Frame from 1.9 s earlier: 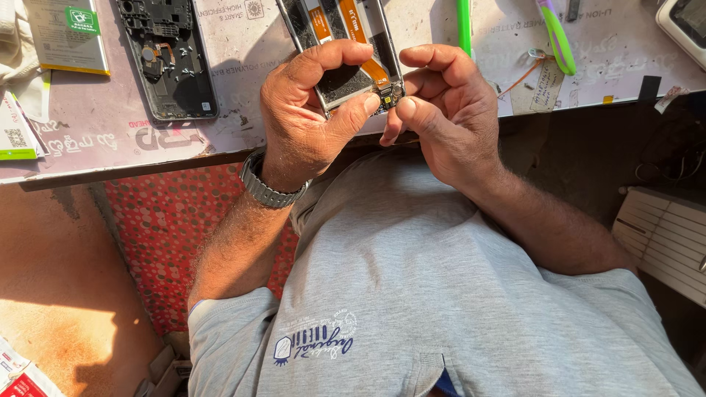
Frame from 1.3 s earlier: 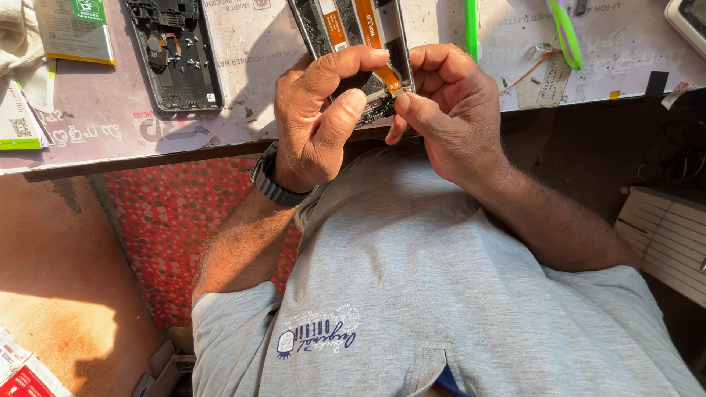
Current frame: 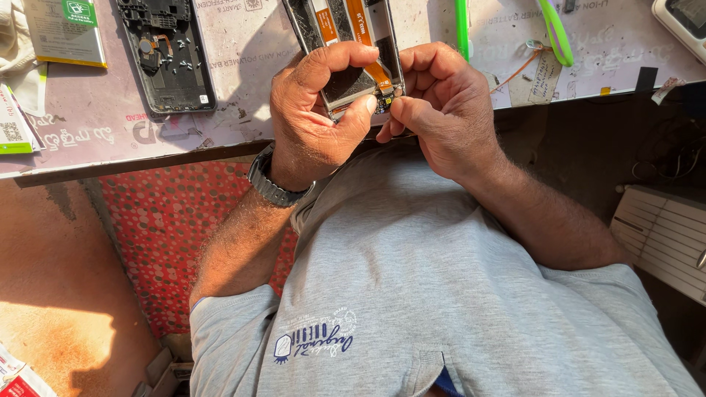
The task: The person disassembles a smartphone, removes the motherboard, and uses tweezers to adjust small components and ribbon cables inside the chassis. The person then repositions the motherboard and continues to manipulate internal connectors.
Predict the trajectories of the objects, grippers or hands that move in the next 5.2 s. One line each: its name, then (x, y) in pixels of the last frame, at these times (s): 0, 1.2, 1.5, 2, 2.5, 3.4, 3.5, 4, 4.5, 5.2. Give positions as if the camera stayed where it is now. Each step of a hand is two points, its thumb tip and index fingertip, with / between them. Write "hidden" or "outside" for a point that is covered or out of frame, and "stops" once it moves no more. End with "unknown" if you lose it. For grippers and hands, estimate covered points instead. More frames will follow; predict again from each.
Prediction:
smartphone chassis with orange ribbon cables: (346, 46) (343, 46) (346, 46) (346, 45) (343, 46) (345, 46) (340, 28) outside outside outside
left hand: (366, 94)/(365, 60) (370, 93)/(360, 49) (372, 91)/(361, 51) (372, 90)/(360, 49) (372, 90)/(359, 56) (369, 93)/(357, 53) (365, 95)/(353, 59) (379, 64)/(374, 21) (384, 66)/(379, 21) (382, 55)/(373, 5)
right hand: (395, 100)/(391, 67) (403, 81)/(410, 45) (390, 81)/(404, 47) (396, 86)/(407, 50) (391, 87)/(404, 54) (392, 90)/(402, 49) (393, 97)/(396, 55) (389, 66)/(394, 19) (392, 69)/(397, 20) (402, 59)/(403, 25)

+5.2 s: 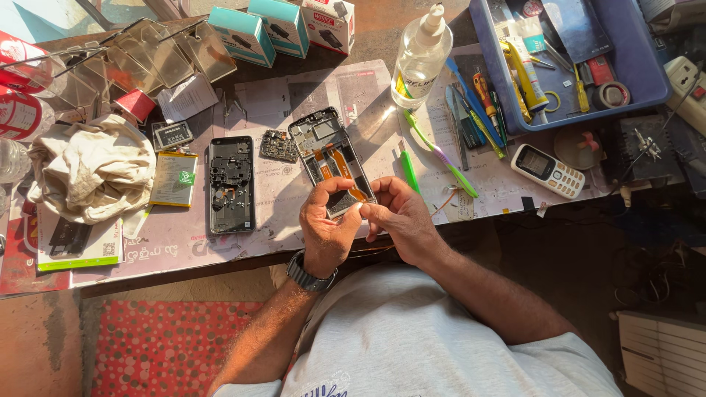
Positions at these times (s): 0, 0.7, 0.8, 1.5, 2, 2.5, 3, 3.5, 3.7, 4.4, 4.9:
smartphone chassis with orange ribbon cables: (331, 161) (321, 166) (329, 168) (369, 223) (365, 221) (360, 228) (324, 181) (322, 177) (330, 177) (322, 170) (322, 178)
green utility knife: (408, 170) (408, 170) (408, 170) (408, 170) (408, 170) (408, 170) (408, 170) (408, 170) (408, 170) (408, 170) (390, 193)
left hand: (356, 206)/(350, 184) (340, 211)/(342, 180) (350, 216)/(339, 177) (367, 205)/(366, 201) (366, 206)/(365, 200) (341, 201)/(361, 201) (352, 202)/(353, 188) (332, 193)/(314, 169) (342, 200)/(285, 162) (344, 196)/(334, 171) (345, 199)/(333, 175)
right hand: (366, 207)/(366, 194) (364, 208)/(362, 190) (369, 203)/(367, 185) (401, 197)/(379, 174) (392, 202)/(380, 184) (392, 198)/(382, 179) (379, 181)/(376, 176) (379, 196)/(367, 186) (379, 196)/(371, 183) (399, 189)/(405, 163) (411, 182)/(406, 174)

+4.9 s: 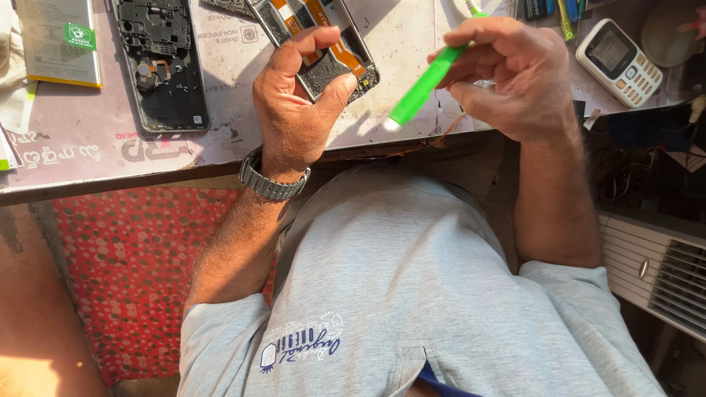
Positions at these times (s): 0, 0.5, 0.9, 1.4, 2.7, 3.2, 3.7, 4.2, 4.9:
smartphone chassis with orange ribbon cables: (314, 39) (319, 44) (311, 38) (296, 12) (298, 20) (308, 5) (318, 9) outside (330, 22)
green utility knife: (428, 82) (459, 71) (467, 44) stops
metal tweezers: (531, 18) (531, 18) (531, 18) (531, 18) (531, 18) outside outside outside (521, 64)
left hand: (351, 81)/(334, 36) (357, 78)/(335, 36) (355, 73)/(334, 34) (360, 72)/(340, 32) (350, 88)/(342, 28) (361, 83)/(345, 30) (365, 81)/(351, 25) (376, 64)/(364, 1) (366, 92)/(352, 31)
right hand: (457, 60)/(453, 45) (450, 51)/(441, 36) (374, 96)/(387, 87) (371, 83)/(381, 70) (379, 78)/(387, 75) (521, 38)/(534, 30) outside outside (512, 78)/(487, 56)

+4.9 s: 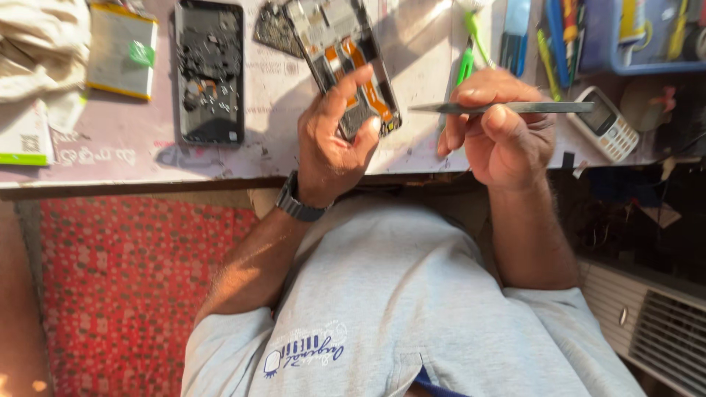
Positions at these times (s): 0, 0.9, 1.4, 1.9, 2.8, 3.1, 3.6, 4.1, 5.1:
smartphone chassis with orange ribbon cables: (344, 61) (355, 98) (354, 96) (353, 97) (350, 100) (349, 100) (351, 98) (341, 78) (394, 203)
metal tweezers: (502, 108) (445, 155) (449, 152) (462, 152) (455, 158) (448, 164) hidden hidden (426, 92)
left hand: (369, 122)/(362, 70) (359, 127)/(358, 82) (360, 126)/(359, 82) (357, 126)/(358, 83) (356, 128)/(354, 89) (354, 128)/(354, 89) (365, 125)/(356, 87) (356, 132)/(344, 64) (396, 187)/(396, 167)
right hand: (495, 119)/(474, 100) (424, 153)/(430, 149) (428, 149)/(433, 149) (441, 151)/(444, 150) (434, 155)/(437, 155) (435, 167)/(438, 164) (467, 108)/(470, 93) (409, 138)/(421, 106) (423, 178)/(407, 160)

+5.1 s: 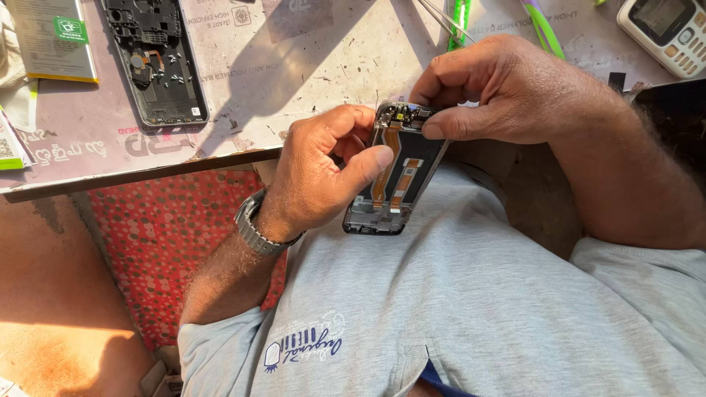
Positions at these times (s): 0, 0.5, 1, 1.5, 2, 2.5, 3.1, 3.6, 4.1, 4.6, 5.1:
smartphone chassis with orange ribbon cables: (394, 169) (399, 130) (394, 115) (398, 115) (401, 115) (398, 114) (398, 113) (397, 113) (405, 105) (401, 110) (400, 111)
left hand: (391, 152)/(392, 125) (384, 103)/(380, 98) (373, 73)/(375, 73) (375, 74)/(372, 72) (378, 76)/(374, 69) (378, 77)/(375, 73) (377, 81)/(372, 75) (376, 78)/(370, 73) (378, 88)/(382, 73) (385, 82)/(387, 66) (387, 85)/(388, 67)
right hand: (430, 133)/(410, 112) (403, 91)/(400, 73) (400, 86)/(398, 73) (401, 79)/(404, 73) (400, 80)/(406, 73) (398, 82)/(402, 76) (404, 84)/(401, 72) (404, 91)/(397, 72) (414, 73)/(417, 45) (397, 85)/(410, 61) (399, 83)/(411, 67)

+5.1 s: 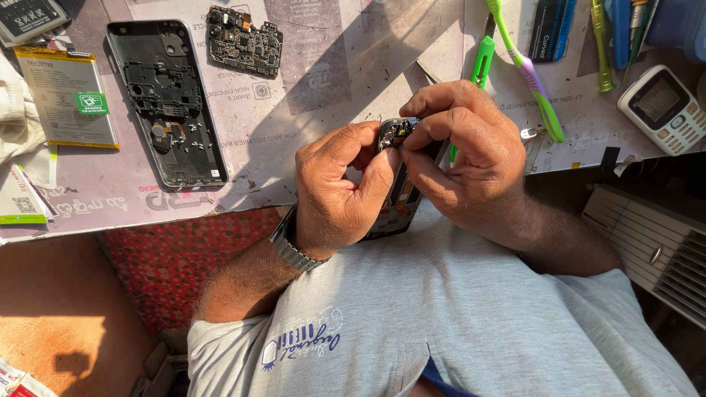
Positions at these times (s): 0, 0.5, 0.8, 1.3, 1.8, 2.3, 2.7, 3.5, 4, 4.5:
smartphone chassis with orange ribbon cables: (403, 179) (406, 194) (408, 211) (407, 231) (406, 233) (404, 226) (404, 214) (406, 222) stops
left hand: (391, 151)/(393, 132) (396, 168)/(395, 145) (398, 185)/(399, 160) (400, 207)/(398, 179) (397, 213)/(397, 183) (395, 209)/(394, 176) (391, 201)/(392, 171) (396, 207)/(397, 184) (394, 203)/(397, 181) (390, 195)/(392, 180)
right hand: (402, 148)/(416, 141) (415, 162)/(421, 154) (408, 178)/(425, 172) (409, 195)/(421, 196) (410, 197)/(420, 200) (422, 205)/(443, 198) (446, 178)/(440, 156) (412, 179)/(413, 169) (417, 181)/(405, 169) (411, 186)/(400, 168)

